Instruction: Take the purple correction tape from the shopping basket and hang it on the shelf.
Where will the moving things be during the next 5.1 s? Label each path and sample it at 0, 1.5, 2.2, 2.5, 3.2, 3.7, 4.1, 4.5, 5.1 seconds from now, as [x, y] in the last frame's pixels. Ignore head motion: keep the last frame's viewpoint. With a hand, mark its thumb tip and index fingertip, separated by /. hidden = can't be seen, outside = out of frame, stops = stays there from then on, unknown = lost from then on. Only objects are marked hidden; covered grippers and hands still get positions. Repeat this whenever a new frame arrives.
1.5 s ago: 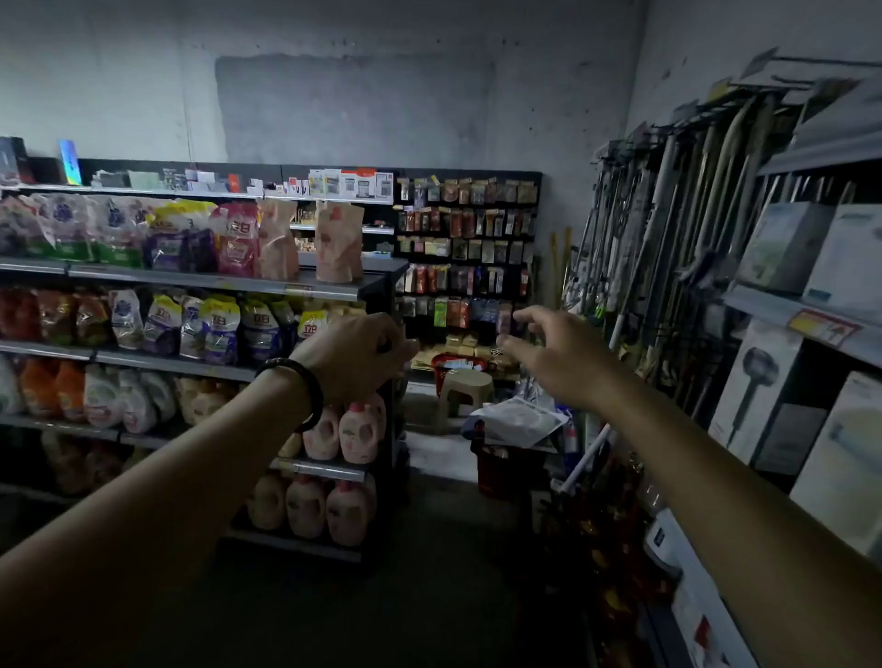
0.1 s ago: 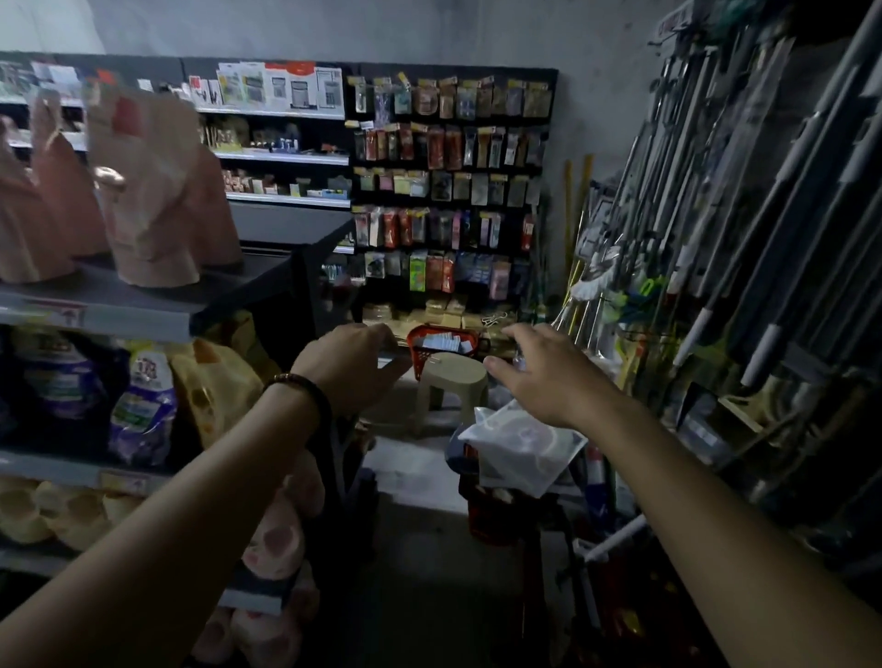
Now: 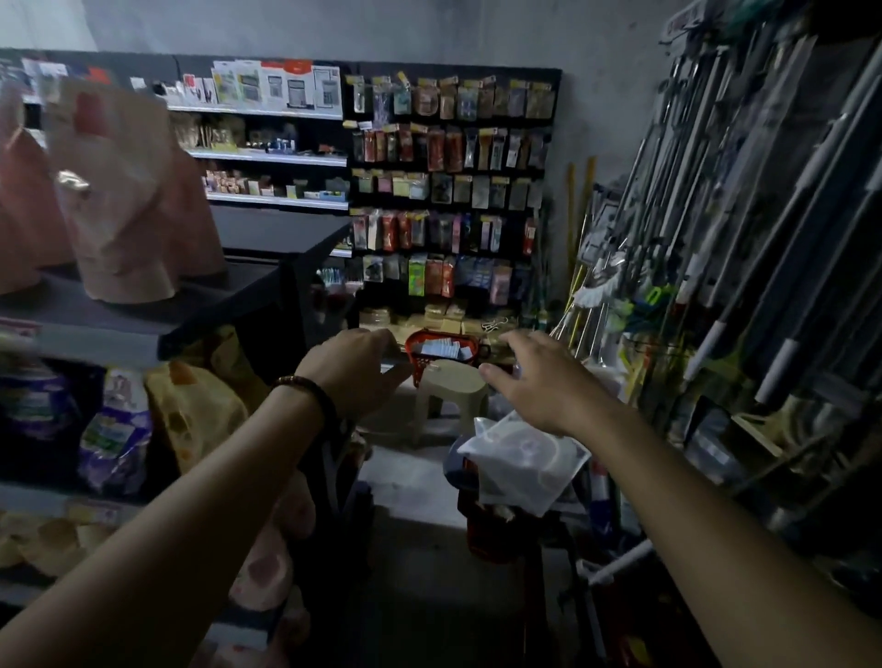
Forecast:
left hand: [414, 364]/[394, 360] [424, 239]/[416, 238] [409, 232]/[403, 233] [415, 222]/[409, 224] [427, 220]/[423, 222] [416, 213]/[414, 215] [410, 218]/[408, 219] [412, 228]/[408, 230] [427, 247]/[424, 249]
right hand: [482, 363]/[500, 333] [442, 239]/[449, 235] [425, 228]/[432, 221] [430, 220]/[435, 216] [435, 223]/[441, 221] [422, 216]/[429, 215] [415, 220]/[421, 219] [416, 233]/[419, 234] [436, 250]/[439, 251]

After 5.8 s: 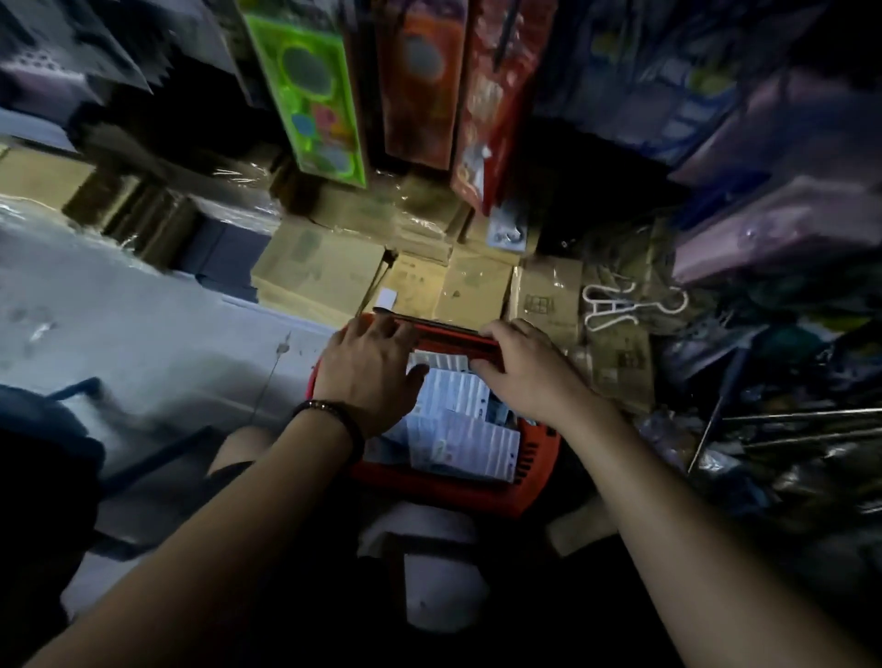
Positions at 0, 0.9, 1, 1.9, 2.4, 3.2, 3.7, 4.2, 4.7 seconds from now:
purple correction tape pack: [471, 448] [471, 448] [471, 448] [452, 442] [404, 412] [391, 373] [416, 359] [482, 335] [604, 91]
blue correction tape pack: [452, 394] [452, 394] [452, 394] [452, 394] [452, 394] [453, 395] [461, 404] [497, 389] [823, 318]
left hand: [428, 365]/[416, 337] [418, 465]/[414, 432] [419, 451]/[417, 421] [425, 413]/[416, 427] [409, 420]/[402, 410] [397, 386]/[389, 368] [419, 388]/[416, 362] [482, 413]/[478, 351] [688, 312]/[668, 167]
right hand: [474, 356]/[481, 332] [482, 460]/[494, 435] [480, 456]/[491, 428] [471, 432]/[471, 422] [460, 424]/[461, 408] [471, 403]/[476, 410] [488, 390]/[484, 389] [518, 343]/[513, 369] [647, 389]/[852, 189]

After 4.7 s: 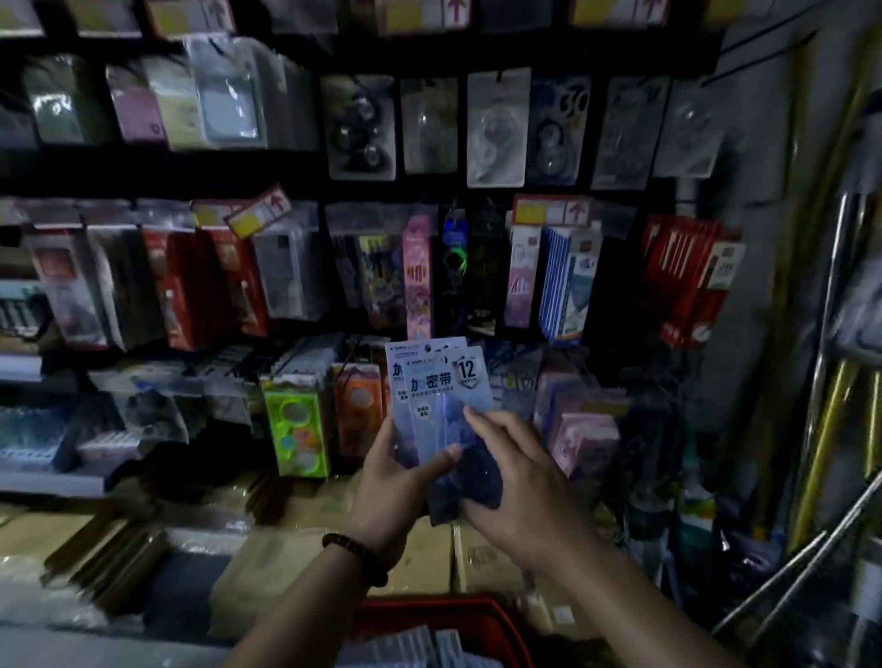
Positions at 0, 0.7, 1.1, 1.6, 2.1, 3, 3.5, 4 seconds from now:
purple correction tape pack: [405, 393] [465, 184] [524, 148] [595, 135] [611, 123] [663, 128] [711, 99] [709, 101]
blue correction tape pack: [453, 430] [539, 150] [662, 91] [740, 49] [740, 43] outside stops
left hand: [454, 453]/[433, 409] [480, 217]/[487, 198] [519, 171]/[515, 160] [589, 153]/[581, 143] [604, 137]/[597, 127] [647, 157]/[645, 144] [612, 175]/[608, 162] [607, 182]/[607, 171]
right hand: [456, 493]/[470, 403] [509, 251]/[535, 172] [613, 195]/[652, 125] [677, 161]/[719, 87] [669, 149]/[708, 81] [647, 176]/[679, 109] [677, 148]/[723, 86] [687, 134]/[722, 82]

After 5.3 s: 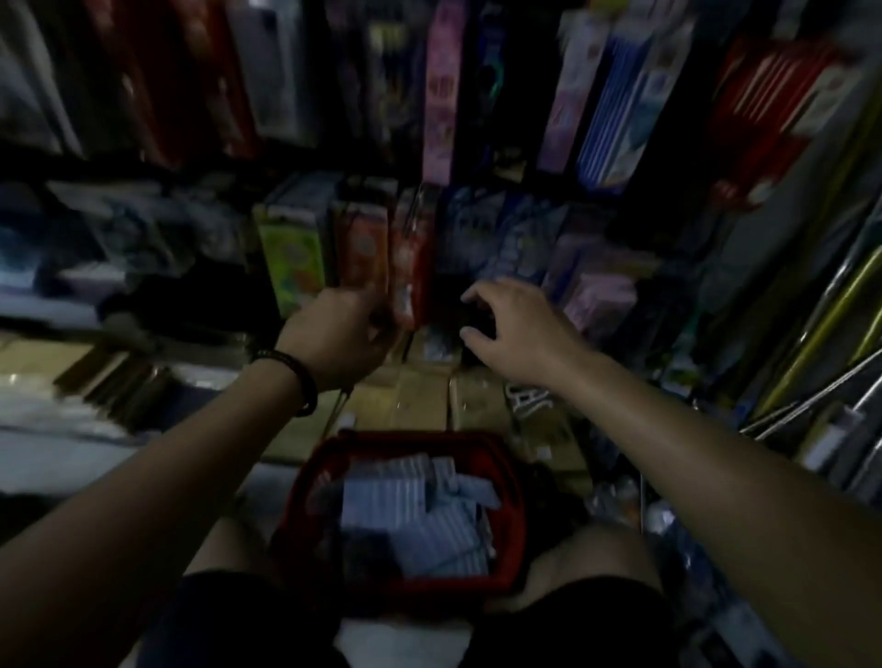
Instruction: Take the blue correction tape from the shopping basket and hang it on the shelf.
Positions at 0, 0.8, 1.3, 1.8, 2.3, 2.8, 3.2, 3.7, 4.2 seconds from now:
blue correction tape pack: [437, 540] [453, 524] [450, 521] [414, 473] [340, 444] [337, 434] [344, 417] [422, 348] [479, 135]
gray-white correction tape pack: [391, 468] [391, 468] [391, 468] [391, 468] [391, 468] [393, 464] [413, 438] [432, 374] [489, 234]
left hand: [403, 324]/[390, 325] [365, 502]/[365, 496] [373, 515]/[370, 510] [394, 478]/[400, 507] [348, 457]/[338, 454] [345, 448]/[335, 442] [352, 436]/[341, 424] [404, 363]/[414, 358] [468, 267]/[458, 230]
right hand: [459, 324]/[464, 296] [402, 556]/[426, 515] [426, 528]/[430, 515] [443, 488]/[437, 482] [419, 466]/[421, 463] [420, 458]/[420, 461] [429, 419]/[437, 429] [456, 345]/[454, 352] [526, 185]/[539, 177]

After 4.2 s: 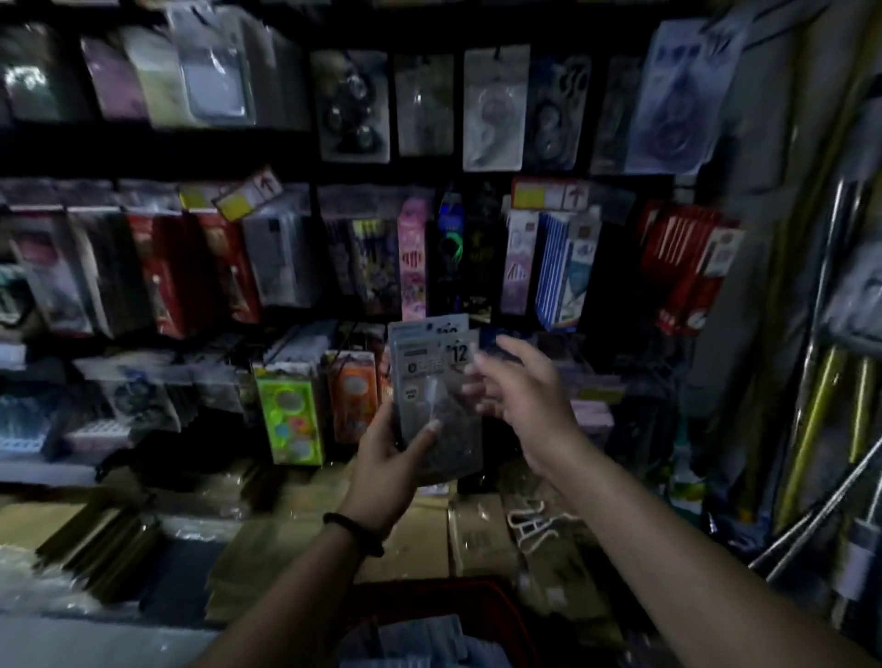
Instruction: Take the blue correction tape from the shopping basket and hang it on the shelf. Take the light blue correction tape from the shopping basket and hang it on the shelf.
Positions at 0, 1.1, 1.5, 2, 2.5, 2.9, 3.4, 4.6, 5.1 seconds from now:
blue correction tape pack: [420, 333] [623, 80] [636, 79] [644, 66] [683, 59] [733, 65] [727, 70] [690, 100] hidden
gray-white correction tape pack: [438, 406] [786, 12] [795, 0] [764, 7] outside outside outside hidden hidden
left hand: [434, 422]/[424, 388] [594, 126]/[590, 106] [611, 114]/[599, 101] [619, 93]/[606, 90] [648, 104]/[632, 93] [633, 130]/[627, 117] [641, 151]/[630, 135] [490, 412]/[484, 401] [355, 624]/[358, 612]
right hand: [474, 352]/[488, 339] [679, 150]/[725, 79] [689, 134]/[739, 59] [672, 142]/[703, 79] [625, 147]/[668, 72] [677, 137]/[732, 59] [672, 130]/[733, 55] [526, 293]/[524, 258] [425, 592]/[426, 569]

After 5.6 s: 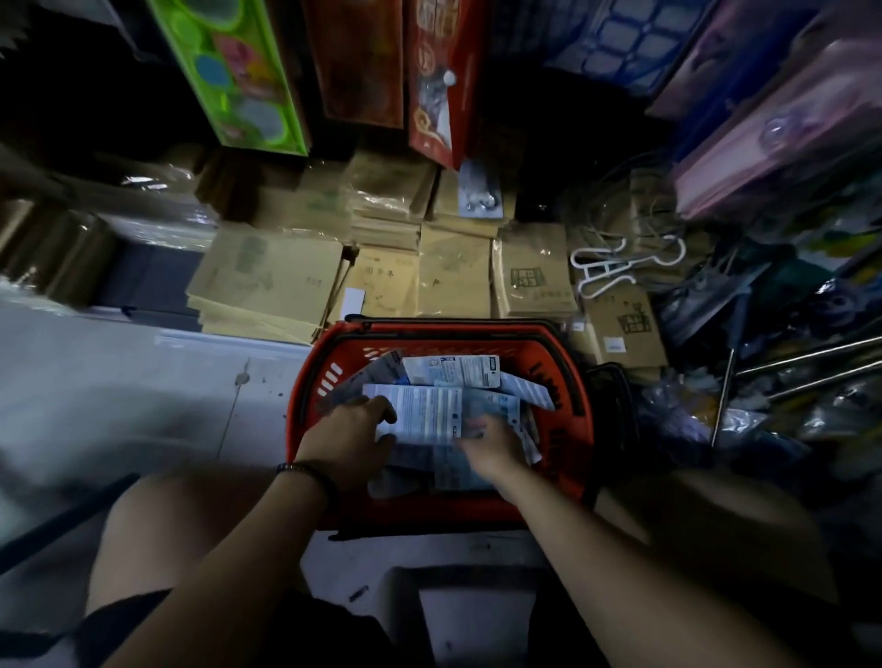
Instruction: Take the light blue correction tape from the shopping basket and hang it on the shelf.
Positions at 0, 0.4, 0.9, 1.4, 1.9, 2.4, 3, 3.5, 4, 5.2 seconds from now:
blue correction tape pack: [415, 413] [415, 413] [433, 381] [367, 378] [379, 379] [361, 373] [368, 362] [475, 247] outside hidden
light teal-blue correction tape pack: [475, 441] [475, 441] [475, 441] [475, 441] [460, 425] [445, 429] [477, 393] [567, 319] outside hidden
left hand: [396, 432]/[395, 415] [396, 420]/[396, 405] [404, 435]/[378, 374] [374, 405]/[350, 377] [376, 416]/[362, 392] [380, 420]/[355, 394] [383, 354]/[411, 385] [503, 252]/[478, 325] outside unknown
right hand: [449, 439]/[464, 429] [443, 427]/[452, 421] [451, 371]/[455, 385] [478, 375]/[475, 378] [435, 421]/[472, 383] [430, 444]/[445, 414] [464, 444]/[466, 378] [565, 431]/[549, 318] unknown

